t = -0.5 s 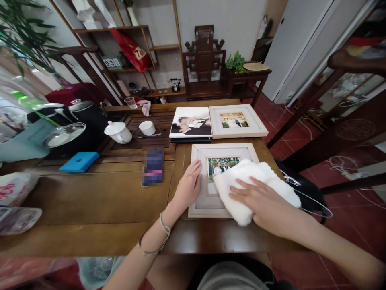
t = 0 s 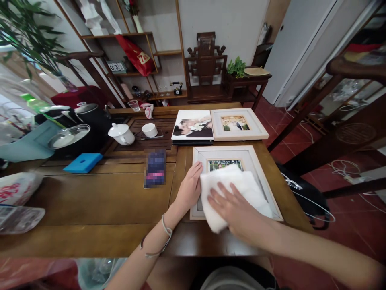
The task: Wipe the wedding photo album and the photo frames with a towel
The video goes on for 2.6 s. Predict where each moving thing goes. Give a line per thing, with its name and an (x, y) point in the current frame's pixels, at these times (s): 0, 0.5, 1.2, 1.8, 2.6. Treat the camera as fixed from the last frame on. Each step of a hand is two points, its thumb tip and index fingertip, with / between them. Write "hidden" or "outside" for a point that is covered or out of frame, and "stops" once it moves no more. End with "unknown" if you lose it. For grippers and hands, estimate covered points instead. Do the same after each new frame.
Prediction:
white folded towel: (233, 195) (215, 150) (260, 160) (264, 149) (258, 162)
right hand: (229, 219)/(207, 199) (221, 163)/(201, 152) (260, 177)/(238, 164) (264, 162)/(244, 149) (256, 176)/(241, 159)

